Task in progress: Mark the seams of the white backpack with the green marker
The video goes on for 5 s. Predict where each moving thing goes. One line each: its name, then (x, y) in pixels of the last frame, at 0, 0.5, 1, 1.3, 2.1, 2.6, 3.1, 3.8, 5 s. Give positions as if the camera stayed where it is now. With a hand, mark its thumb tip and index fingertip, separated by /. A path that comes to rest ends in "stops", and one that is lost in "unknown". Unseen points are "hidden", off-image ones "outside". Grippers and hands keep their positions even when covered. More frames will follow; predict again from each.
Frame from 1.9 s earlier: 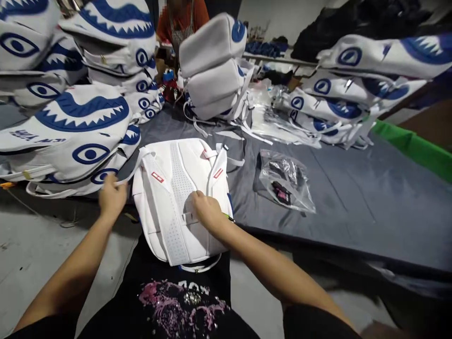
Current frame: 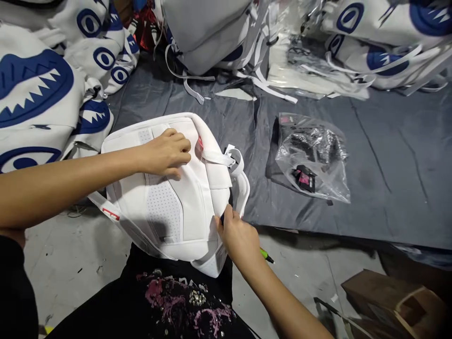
white shark backpack: (172, 191) (175, 189) (169, 189) (165, 187) (166, 187) (161, 178) (163, 171) (164, 181) (208, 246)
green marker: (265, 254) (273, 228) (223, 153) (213, 119) (241, 186) (226, 189) (222, 185) (220, 182) hidden
left hand: (182, 176)/(180, 162) (184, 174)/(183, 157) (168, 148)/(159, 122) (154, 135)/(145, 129) (193, 172)/(190, 158) (195, 183)/(193, 182) (193, 185)/(193, 181) (195, 186)/(193, 182) (226, 221)/(205, 202)
right hand: (219, 215)/(227, 212) (219, 195)/(220, 191) (188, 151)/(188, 154) (170, 118)/(170, 127) (225, 171)/(218, 173) (212, 177)/(209, 186) (208, 174)/(206, 184) (207, 172)/(206, 184) unknown

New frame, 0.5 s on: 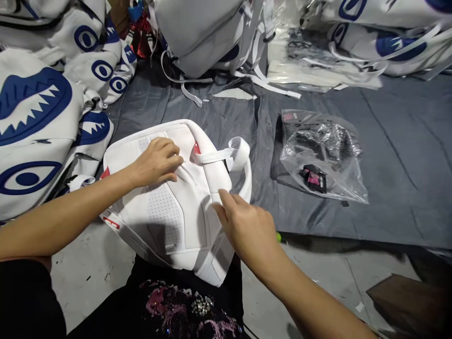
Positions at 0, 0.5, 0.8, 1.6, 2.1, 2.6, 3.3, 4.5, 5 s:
white shark backpack: (173, 198) (167, 197) (163, 195) (162, 197) (158, 187) (159, 179) (160, 190) (202, 263) (208, 255)
green marker: (278, 237) (221, 158) (207, 125) (239, 193) (224, 197) (220, 192) (218, 189) hidden (211, 249)
left hand: (181, 182)/(180, 164) (164, 156)/(153, 131) (150, 143)/(141, 137) (189, 180)/(185, 166) (191, 192)/(191, 189) (189, 194)/(191, 188) (192, 195)/(191, 189) (213, 242)/(198, 215) (181, 204)/(186, 168)
right hand: (219, 202)/(219, 198) (185, 157)/(185, 160) (163, 126)/(166, 135) (221, 179)/(216, 180) (209, 184)/(208, 193) (205, 181)/(204, 191) (205, 179)/(204, 191) unknown

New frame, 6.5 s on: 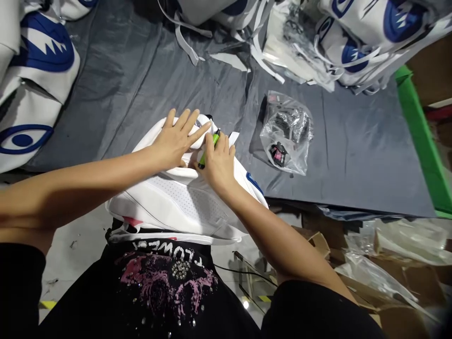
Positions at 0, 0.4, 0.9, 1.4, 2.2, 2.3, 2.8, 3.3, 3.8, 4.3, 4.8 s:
white shark backpack: (187, 188) (189, 185) (186, 187) (182, 186) (183, 185) (184, 185) (183, 184) (181, 184) (183, 186) (187, 188) (204, 189)
green marker: (209, 149) (225, 170) (207, 174) (202, 172) (196, 167) (193, 165) (195, 167) (196, 167) (198, 167) (199, 172) (190, 170)
left hand: (191, 162)/(209, 124) (192, 157)/(211, 123) (194, 158)/(210, 124) (196, 160)/(215, 122) (195, 157)/(211, 124) (195, 157)/(212, 124) (191, 154)/(210, 124) (191, 153)/(210, 124) (189, 152)/(207, 127) (166, 164)/(196, 117) (161, 153)/(194, 119)
right hand: (198, 161)/(207, 134) (209, 171)/(216, 151) (202, 177)/(200, 175) (200, 176)/(199, 175) (201, 170)/(202, 178) (201, 172)/(201, 178) (201, 172)/(200, 174) (203, 173)/(201, 176) (206, 174)/(203, 177) (195, 175)/(189, 173) (187, 171)/(181, 166)

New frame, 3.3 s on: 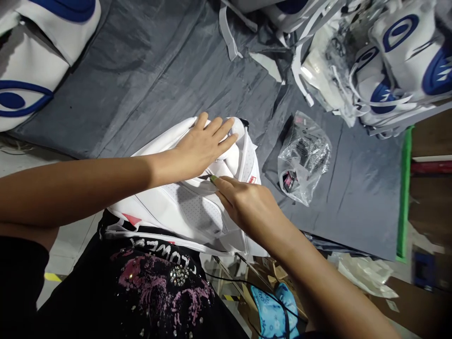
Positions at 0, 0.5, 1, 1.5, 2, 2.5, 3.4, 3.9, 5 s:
white shark backpack: (192, 193) (194, 195) (201, 201) (216, 204) (218, 204) (219, 204) (216, 203) (210, 203) (208, 198)
green marker: (214, 180) (216, 180) (221, 189) (209, 182) (206, 180) (204, 180) (207, 175) (204, 175) (195, 171)
left hand: (211, 161)/(243, 135) (209, 159)/(238, 137) (182, 169)/(232, 125) (180, 155)/(227, 126) (178, 155)/(227, 125) (173, 154)/(214, 109) (178, 157)/(218, 111) (178, 151)/(213, 113) (178, 150)/(212, 114)
right hand: (222, 189)/(217, 191) (226, 191)/(219, 192) (216, 193)/(207, 186) (206, 184)/(199, 176) (204, 184)/(197, 172) (204, 183)/(196, 172) (204, 174)/(197, 166) (202, 174)/(197, 167) (199, 174)/(190, 170)

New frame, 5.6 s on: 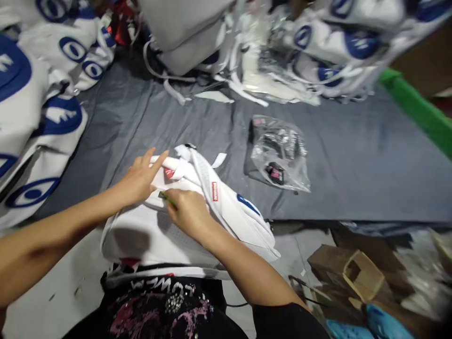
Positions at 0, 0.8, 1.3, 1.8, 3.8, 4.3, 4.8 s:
white shark backpack: (185, 221) (176, 224) (178, 221) (182, 224) (170, 226) hidden (197, 139)
green marker: (167, 198) (302, 191) (287, 169) (299, 178) (198, 207) (209, 221) (221, 235)
left hand: (153, 184)/(166, 153) (155, 180)/(165, 151) (154, 178)/(162, 151) (153, 181)/(162, 152) (138, 206)/(136, 190) unknown
right hand: (167, 202)/(162, 201) (295, 182)/(286, 188) (275, 173)/(281, 175) (287, 182)/(288, 184) (206, 215)/(202, 217) unknown

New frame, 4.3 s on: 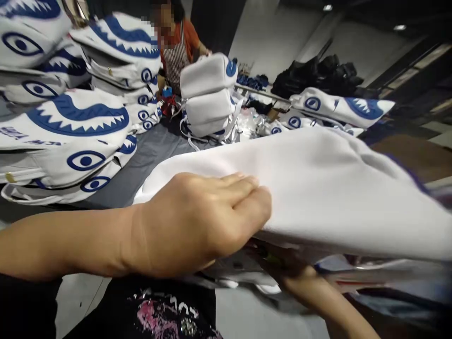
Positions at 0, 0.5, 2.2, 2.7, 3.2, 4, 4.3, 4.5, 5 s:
white shark backpack: (304, 202) (215, 166) (204, 159) stops
green marker: (215, 227) (223, 240) hidden (172, 104) (151, 156) (93, 159) (81, 155) (129, 154) hidden
clear plastic bag of tags: (267, 197) (267, 197) hidden (172, 132) (155, 148) (156, 148) (156, 148) (156, 148) hidden
white shark backpack: (67, 132) (67, 132) (67, 132) (67, 132) (67, 132) (13, 122) outside outside (49, 121)
left hand: (246, 210)/(266, 218) (210, 203)/(230, 195) unknown

